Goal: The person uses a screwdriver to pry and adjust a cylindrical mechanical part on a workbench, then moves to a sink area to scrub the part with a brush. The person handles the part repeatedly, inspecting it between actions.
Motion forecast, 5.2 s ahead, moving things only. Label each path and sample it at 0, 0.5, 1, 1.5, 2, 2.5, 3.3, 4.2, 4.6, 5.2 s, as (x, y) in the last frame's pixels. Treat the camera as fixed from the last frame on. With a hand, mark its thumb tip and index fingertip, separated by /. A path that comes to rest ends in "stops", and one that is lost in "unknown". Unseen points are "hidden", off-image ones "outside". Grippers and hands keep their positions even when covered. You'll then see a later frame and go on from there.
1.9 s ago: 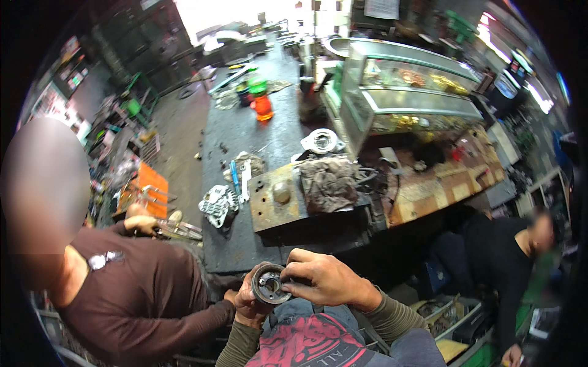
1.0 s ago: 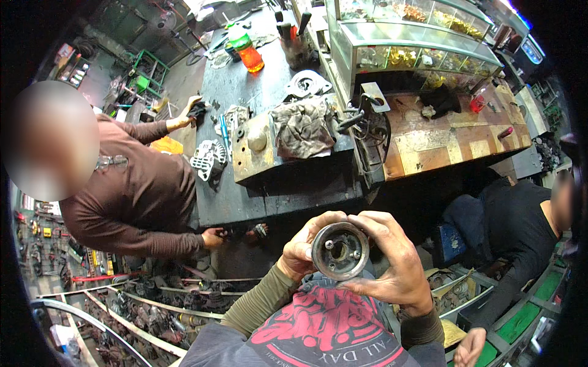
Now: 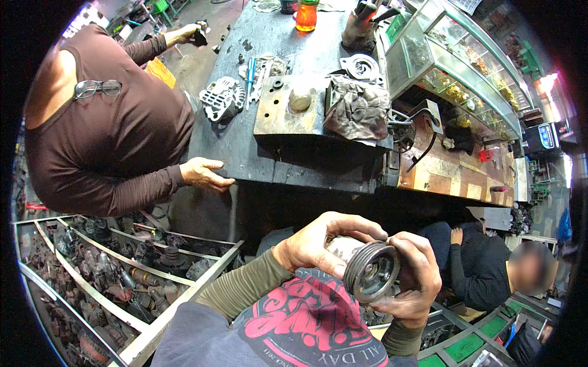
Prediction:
cylindrical metal part with grooved pulley: (364, 267) (349, 262) (344, 252) (342, 249) (346, 244) (343, 245) (346, 252) (328, 240) (331, 248) (333, 249)
left hand: (340, 283)/(379, 234) (326, 281)/(365, 230) (319, 274)/(363, 219) (319, 272)/(360, 213) (326, 268)/(362, 210) (324, 267)/(362, 210) (323, 272)/(364, 219) (303, 260)/(349, 204) (306, 277)/(350, 213) (310, 279)/(353, 216)
right hand: (360, 296)/(391, 240) (347, 295)/(378, 235) (349, 288)/(372, 220) (348, 292)/(374, 213) (378, 257)/(380, 241) (371, 258)/(377, 245) (374, 266)/(375, 251) (348, 257)/(358, 239) (359, 268)/(357, 252) (362, 268)/(362, 251)

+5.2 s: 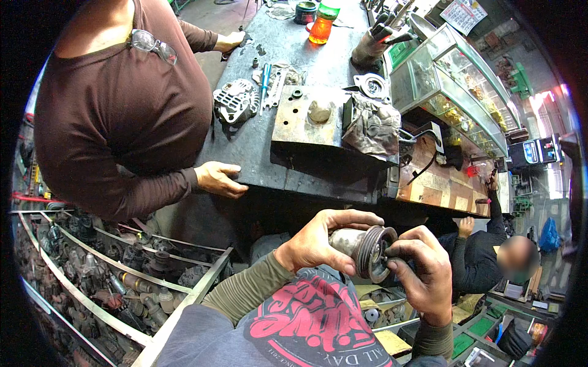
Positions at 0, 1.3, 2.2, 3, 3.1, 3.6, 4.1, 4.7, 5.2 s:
cylindrical metal part with grooved pulley: (366, 250) (353, 248) (352, 238) (353, 232) (352, 232) (318, 226) (291, 213) (236, 194) (249, 190)
left hand: (349, 278)/(379, 221) (333, 270)/(369, 218) (332, 246)/(353, 211) (338, 247)/(359, 208) (337, 247)/(358, 208) (321, 244)/(336, 205) (289, 234)/(309, 193) (240, 213)/(245, 168) (234, 180)/(263, 165)
right hand: (390, 266)/(392, 251) (367, 253)/(371, 236) (370, 244)/(375, 237) (368, 239)/(370, 233) (366, 239)/(369, 232) (332, 232)/(336, 224) (297, 218)/(298, 210) (234, 190)/(232, 186) (245, 185)/(237, 176)

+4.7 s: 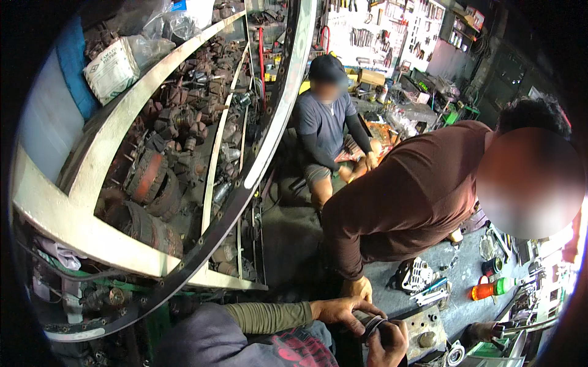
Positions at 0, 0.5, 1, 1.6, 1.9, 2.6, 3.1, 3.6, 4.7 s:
cylindrical metal part with grooved pulley: (370, 328) (374, 334) (382, 319) (358, 266) (355, 214) (402, 166) (431, 157) (451, 167) (450, 144)
left hand: (359, 336)/(383, 320) (378, 321)/(387, 330) (381, 311)/(392, 314) (355, 256)/(364, 282) (348, 206)/(359, 232) (396, 157)/(406, 179) (425, 142)/(435, 156) (446, 151)/(452, 166) (451, 139)/(453, 148)
right hand: (377, 329)/(379, 327) (381, 334)/(386, 327) (390, 319)/(394, 313) (368, 261)/(375, 256) (360, 209)/(366, 207) (403, 162)/(411, 159) (410, 166)/(415, 164) (442, 163)/(443, 164) (466, 195)/(463, 199)

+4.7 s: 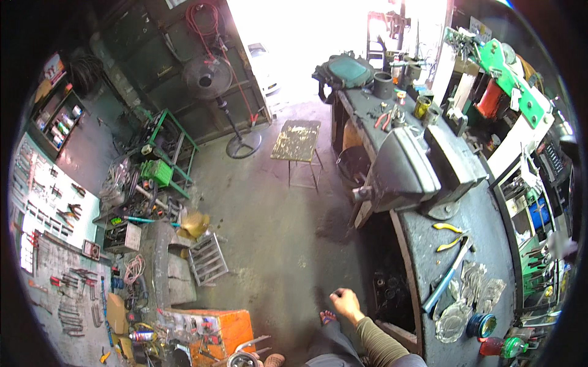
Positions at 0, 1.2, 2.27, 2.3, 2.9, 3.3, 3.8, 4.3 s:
cylindrical metal part with grooved pulley: (243, 360) (316, 122) (376, 96) (376, 96) (384, 93) (386, 96) stops
blue-handled screwdriver: hidden (409, 160) (407, 140) (403, 132) (396, 77) (398, 76) (397, 72) (394, 67)
left hand: (230, 355)/(247, 343) (302, 109)/(326, 121) (374, 84)/(388, 110) (374, 84)/(389, 110) (378, 81)/(396, 106) (381, 84)/(398, 108) stops
right hand: (331, 295)/(333, 295) (349, 168)/(355, 169) (395, 157)/(397, 164) (394, 151)/(397, 159) (396, 92)/(409, 97) (395, 93)/(409, 93) (404, 80)/(417, 94) (401, 75)/(412, 86)

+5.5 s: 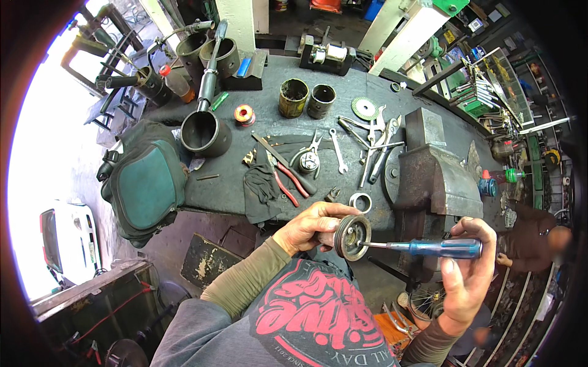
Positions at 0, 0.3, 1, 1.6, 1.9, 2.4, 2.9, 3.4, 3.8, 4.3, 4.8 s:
cylindrical metal part with grooved pulley: (348, 237) (348, 238) (346, 242) (339, 243) (330, 250) (326, 245) (331, 242) (336, 245) (334, 246) (330, 241) (335, 243)
blue-handled screwdriver: (419, 248) (417, 251) (411, 263) (398, 269) (386, 275) (377, 280) (387, 263) (396, 260) (394, 259) (392, 252) (397, 255)
left hand: (334, 223)/(359, 213) (334, 224)/(359, 215) (336, 227)/(359, 222) (336, 230)/(350, 227) (330, 238)/(341, 234) (326, 229)/(335, 228) (328, 220)/(344, 228) (336, 223)/(350, 230) (335, 223)/(346, 230) (329, 221)/(341, 227) (335, 223)/(347, 230)
right hand: (446, 259)/(468, 227) (445, 260)/(465, 229) (442, 268)/(450, 242) (423, 284)/(422, 270) (405, 293)/(414, 274) (387, 298)/(396, 281) (404, 286)/(412, 265) (430, 272)/(435, 254) (426, 268)/(426, 249) (431, 260)/(426, 236) (434, 258)/(434, 237)

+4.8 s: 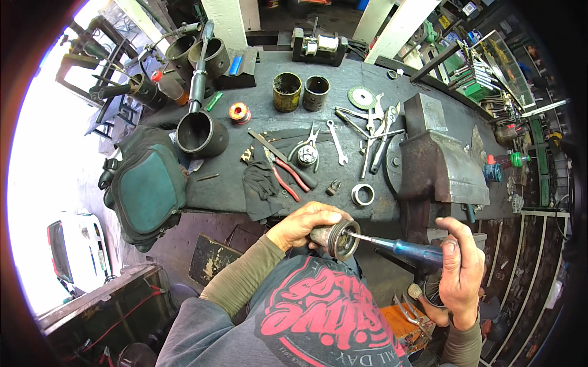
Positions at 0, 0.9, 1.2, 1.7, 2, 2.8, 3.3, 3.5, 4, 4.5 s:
cylindrical metal part with grooved pulley: (337, 238) (340, 236) (340, 235) (336, 231) (328, 233) (316, 223) stops
blue-handled screwdriver: (401, 248) (403, 249) (402, 249) (397, 250) (383, 253) (369, 254) (369, 249) (368, 244) (366, 242) (368, 249)
left hand: (337, 217)/(349, 223) (344, 210)/(345, 226) (344, 209)/(341, 223) (338, 209)/(342, 216) (330, 210)/(334, 216) (321, 203)/(322, 206) (323, 204)/(321, 207) stops
right hand: (439, 250)/(438, 228) (438, 258)/(435, 239) (441, 254)/(437, 239) (426, 275)/(434, 241) (393, 281)/(392, 257) (384, 262)/(385, 269) (384, 251)/(381, 263) (380, 265)/(387, 248) (386, 244)/(385, 249) (381, 256)/(379, 261)

